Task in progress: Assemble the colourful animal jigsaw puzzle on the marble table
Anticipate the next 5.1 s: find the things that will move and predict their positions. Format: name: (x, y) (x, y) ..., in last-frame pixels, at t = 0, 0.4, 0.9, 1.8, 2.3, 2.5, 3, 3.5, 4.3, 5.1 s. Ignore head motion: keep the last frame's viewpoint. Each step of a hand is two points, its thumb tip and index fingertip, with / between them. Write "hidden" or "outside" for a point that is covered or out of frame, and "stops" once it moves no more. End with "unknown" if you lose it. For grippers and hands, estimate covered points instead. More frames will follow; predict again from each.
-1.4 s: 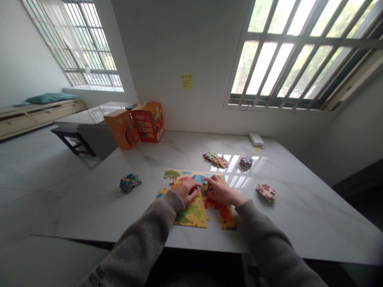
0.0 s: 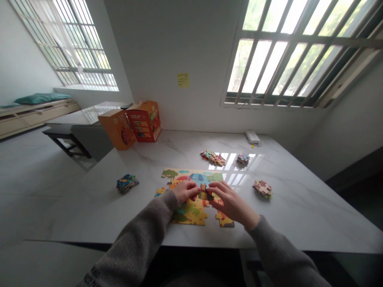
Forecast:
jigsaw piece with brown tree trunk: (203, 191) (210, 204) (175, 183) (164, 182) (162, 182) (163, 181) hidden hidden (167, 181) (167, 181)
left hand: (203, 189)/(196, 196) (196, 180)/(196, 186) (161, 180)/(161, 182) (155, 174)/(157, 173) (161, 185)/(163, 184) (161, 185)/(162, 184) (166, 189)/(168, 181) (164, 187)/(167, 183) (162, 184)/(165, 182) (166, 178)/(171, 176)
right hand: (212, 201)/(205, 192) (220, 212)/(211, 203) (184, 191)/(180, 184) (170, 187)/(165, 179) (168, 189)/(165, 183) (171, 182)/(167, 181) (175, 184)/(165, 183) (174, 187)/(167, 187) (213, 185)/(207, 184) (203, 159)/(203, 151)

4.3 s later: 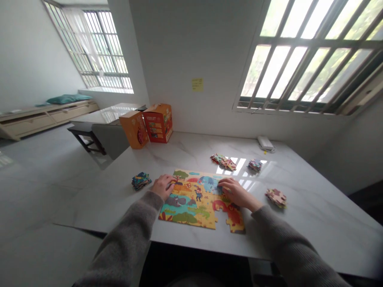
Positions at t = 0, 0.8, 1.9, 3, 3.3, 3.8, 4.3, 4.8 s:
red and yellow lion jigsaw piece: hidden hidden (220, 152) (208, 171) (214, 194) (221, 218) (221, 221) (220, 222)
left hand: (173, 184)/(176, 182) (178, 178)/(182, 177) (216, 161)/(213, 158) (210, 165)/(208, 164) (214, 184)/(213, 184) (211, 213)/(214, 214) (217, 230)/(218, 219) (217, 229)/(218, 223)
right hand: (223, 189)/(217, 187) (212, 162)/(213, 154) (217, 154)/(215, 150) (213, 161)/(210, 157) (219, 186)/(217, 185) (227, 209)/(226, 211) (226, 216)/(223, 214) (223, 228)/(222, 221)

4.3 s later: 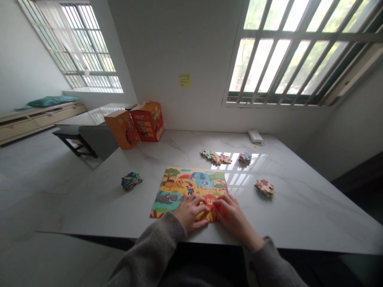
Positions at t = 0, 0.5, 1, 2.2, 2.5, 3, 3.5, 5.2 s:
colourful animal jigsaw puzzle: (193, 192) (193, 192) (193, 192) (195, 187) (195, 185) (195, 182) (195, 180) (198, 182)
jigsaw piece with brown tree trunk: (169, 179) (169, 179) (169, 179) (171, 174) (173, 173) (173, 171) stops
red and yellow lion jigsaw piece: (211, 214) (211, 215) (211, 215) (211, 206) (211, 204) (210, 199) (209, 196) (213, 198)
bunch of red and green jigsaw pieces: (216, 156) (216, 156) (216, 156) (216, 156) (216, 156) (216, 156) (216, 156) (213, 148)
left hand: (208, 223)/(209, 212) (208, 222)/(208, 216) (203, 220)/(207, 206) (178, 210)/(179, 189) (176, 207)/(176, 185) (170, 201)/(170, 182) (171, 199)/(170, 180) (214, 147)/(211, 147)
right hand: (216, 209)/(213, 207) (213, 221)/(212, 214) (219, 221)/(213, 207) (218, 214)/(213, 191) (218, 211)/(213, 190) (218, 206)/(213, 186) (218, 203)/(213, 184) (212, 156)/(214, 148)

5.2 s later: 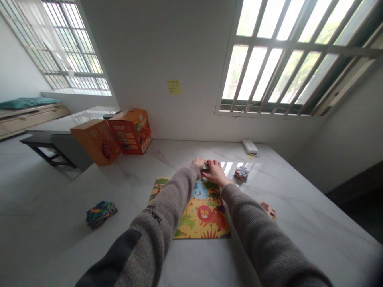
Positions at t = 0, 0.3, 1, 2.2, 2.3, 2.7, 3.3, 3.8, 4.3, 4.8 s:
bunch of red and green jigsaw pieces: (206, 167) (208, 164) (195, 187) (193, 211) (194, 211) (195, 208) (205, 171) (194, 193) (195, 211) (203, 176)
dark red and cream jigsaw piece: hidden hidden hidden hidden hidden (184, 198) (180, 198) (172, 192) (178, 198) (182, 204)
left hand: (207, 161)/(204, 161) (210, 158)/(209, 157) (192, 190)/(189, 178) (191, 209)/(194, 202) (191, 207)/(191, 204) (184, 205)/(187, 196) (177, 205)/(185, 195) (170, 198)/(177, 188) (174, 203)/(181, 193) (177, 211)/(187, 202)
right hand: (204, 173)/(207, 163) (207, 166)/(208, 161) (198, 183)/(194, 182) (197, 194)/(195, 192) unknown

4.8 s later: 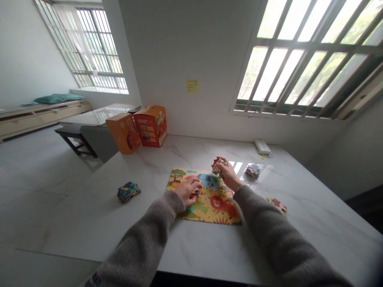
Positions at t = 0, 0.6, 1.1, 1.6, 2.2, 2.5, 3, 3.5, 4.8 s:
bunch of red and green jigsaw pieces: (219, 166) (208, 160) (208, 163) (202, 162) stops
dark red and cream jigsaw piece: (197, 191) (197, 189) (196, 188) (195, 187) (195, 185) (198, 185) (200, 187) (198, 185) (200, 181)
blue, green and red jigsaw piece: hidden hidden hidden hidden (200, 163) (207, 182) (209, 186) (204, 183) (205, 182)
left hand: (192, 197)/(202, 189) (194, 192)/(203, 182) (193, 191)/(202, 183) (192, 190)/(200, 184) (193, 189)/(200, 181) (197, 191)/(204, 182) (199, 190)/(205, 182) (198, 182)/(195, 179) (202, 188)/(200, 176)
right hand: (217, 164)/(218, 158) (205, 158)/(206, 155) (215, 160)/(216, 156) (208, 162)/(207, 158) (200, 166)/(193, 164) (206, 176)/(203, 173) (211, 182)/(211, 185) (208, 185)/(208, 177) (211, 185)/(209, 185)

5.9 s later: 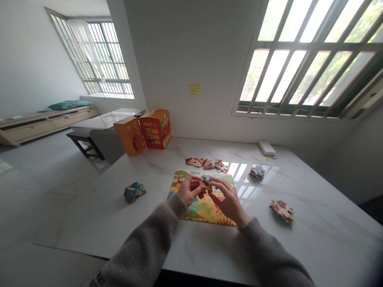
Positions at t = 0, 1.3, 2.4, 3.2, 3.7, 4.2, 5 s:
dark red and cream jigsaw piece: (202, 191) (230, 198) (230, 198) (230, 198) hidden hidden hidden
blue, green and red jigsaw piece: (208, 184) (233, 195) (233, 195) (233, 195) hidden hidden hidden
maroon jigsaw piece with green stripe: hidden hidden (208, 164) (205, 162) (202, 183) (207, 187) (205, 184)
left hand: (206, 186)/(200, 182) (203, 189)/(205, 188) (201, 192)/(204, 190) (194, 180)/(196, 176) (201, 181)/(199, 179) (204, 186)/(203, 188) (202, 195)/(203, 176)
right hand: (212, 194)/(208, 184) (238, 204)/(235, 194) (209, 165)/(207, 165) (206, 165)/(204, 155) (203, 191)/(205, 175) (213, 184)/(214, 184) (210, 187)/(210, 180)

